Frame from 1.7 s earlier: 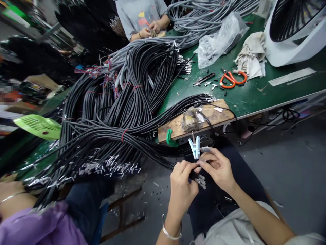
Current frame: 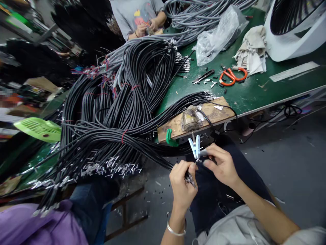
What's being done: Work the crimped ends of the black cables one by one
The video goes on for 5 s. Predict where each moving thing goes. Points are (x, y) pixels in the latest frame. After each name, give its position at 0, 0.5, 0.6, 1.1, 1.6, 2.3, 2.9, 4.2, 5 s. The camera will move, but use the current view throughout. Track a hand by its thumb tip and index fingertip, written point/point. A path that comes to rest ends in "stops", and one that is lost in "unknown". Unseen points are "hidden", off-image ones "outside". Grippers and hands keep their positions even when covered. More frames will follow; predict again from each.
left hand: (192, 165)/(196, 173) (196, 174)/(196, 185) (197, 172)/(198, 180) (198, 166)/(199, 173) (193, 167)/(197, 174) (194, 165)/(198, 169) (202, 171)/(200, 176) (192, 167)/(195, 176) (196, 161)/(194, 167)
right hand: (203, 161)/(201, 159) (201, 167)/(200, 170) (201, 157)/(201, 161) (205, 165)/(204, 165) (207, 150)/(206, 153) (208, 158)/(205, 152) (203, 164)/(208, 178) (202, 167)/(201, 162) (196, 135)/(189, 142)

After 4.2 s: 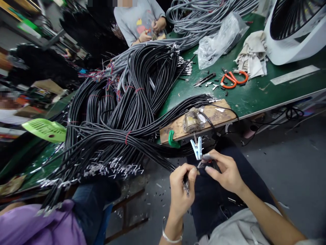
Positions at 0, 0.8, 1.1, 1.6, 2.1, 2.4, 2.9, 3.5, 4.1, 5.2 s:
left hand: (194, 168)/(197, 178) (198, 162)/(196, 168) (199, 164)/(199, 167) (198, 174)/(199, 171) (192, 173)/(196, 172) (195, 172)/(199, 171) (195, 168)/(197, 169) (198, 168)/(198, 174) (201, 172)/(200, 175) (198, 168)/(202, 169)
right hand: (204, 168)/(202, 163) (198, 137)/(190, 144) (201, 136)/(188, 143) (210, 155)/(207, 156) (199, 172)/(199, 170) (201, 165)/(200, 171) (199, 161)/(201, 167) (200, 160)/(201, 162) (204, 149)/(209, 153) (204, 177)/(203, 171)

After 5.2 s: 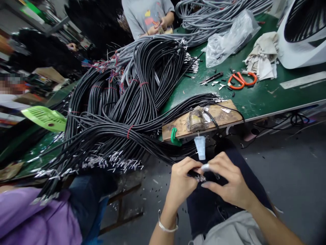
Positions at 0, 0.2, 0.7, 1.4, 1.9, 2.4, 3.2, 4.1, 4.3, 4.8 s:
left hand: (199, 168)/(204, 169) (199, 173)/(204, 170) (200, 169)/(202, 169) (201, 169)/(204, 170) (198, 167)/(199, 180) (196, 164)/(198, 173) (201, 166)/(198, 171) (199, 169)/(200, 171) (201, 172)/(203, 168) (198, 168)/(201, 166)
right hand: (206, 178)/(206, 172) (205, 167)/(204, 170) (204, 164)/(203, 161) (207, 168)/(206, 170) (208, 157)/(204, 154) (203, 164)/(203, 166) (201, 135)/(192, 148) (201, 174)/(199, 172) (204, 163)/(207, 168) (204, 160)/(202, 161)

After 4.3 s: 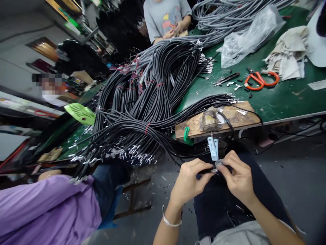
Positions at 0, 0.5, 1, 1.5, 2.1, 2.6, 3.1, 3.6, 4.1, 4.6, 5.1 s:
left hand: (212, 172)/(214, 169) (209, 168)/(212, 167) (210, 173)/(217, 172) (208, 169)/(212, 177) (216, 175)/(214, 178) (212, 168)/(209, 171) (213, 166)/(212, 171) (210, 168)/(214, 168) (209, 167)/(211, 166) (215, 172)/(216, 172) (208, 165)/(211, 165)
right hand: (216, 164)/(218, 169) (216, 161)/(214, 162) (214, 157)/(218, 155) (215, 165)/(215, 166) (219, 172)/(218, 178) (214, 142)/(205, 151) (219, 139)/(205, 148) (218, 167)/(220, 165) (214, 161)/(214, 165) (213, 157)/(222, 169) (216, 160)/(214, 163)

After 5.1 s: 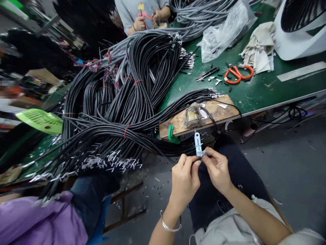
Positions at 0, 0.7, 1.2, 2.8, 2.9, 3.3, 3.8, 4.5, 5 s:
black cable bundle with red tie: (126, 131) (126, 131) (125, 132) (127, 129) (127, 130) (128, 130) (120, 129) (106, 128) (101, 108)
left hand: (196, 161)/(199, 160) (192, 158)/(193, 173) (201, 176)/(202, 181) (196, 170)/(208, 172) (195, 171)/(207, 174) (176, 168)/(175, 164) unknown
right hand: (202, 155)/(201, 158) (194, 159)/(196, 157) (204, 170)/(202, 170) (211, 142)/(203, 148) (210, 146)/(202, 152) (222, 149)/(219, 150) (210, 152)/(208, 146) (116, 130)/(124, 123) unknown

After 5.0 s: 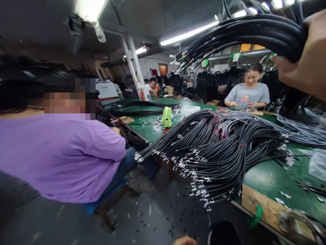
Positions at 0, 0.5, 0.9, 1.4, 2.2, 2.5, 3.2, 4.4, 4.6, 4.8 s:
black cable bundle with red tie: (231, 158) (238, 150) (230, 157) (231, 163) (277, 154) stops
black cable bundle with red tie: (178, 129) (178, 129) (185, 125) (178, 123) (222, 157) (235, 164) (226, 167) (222, 169) (223, 169) (225, 169)

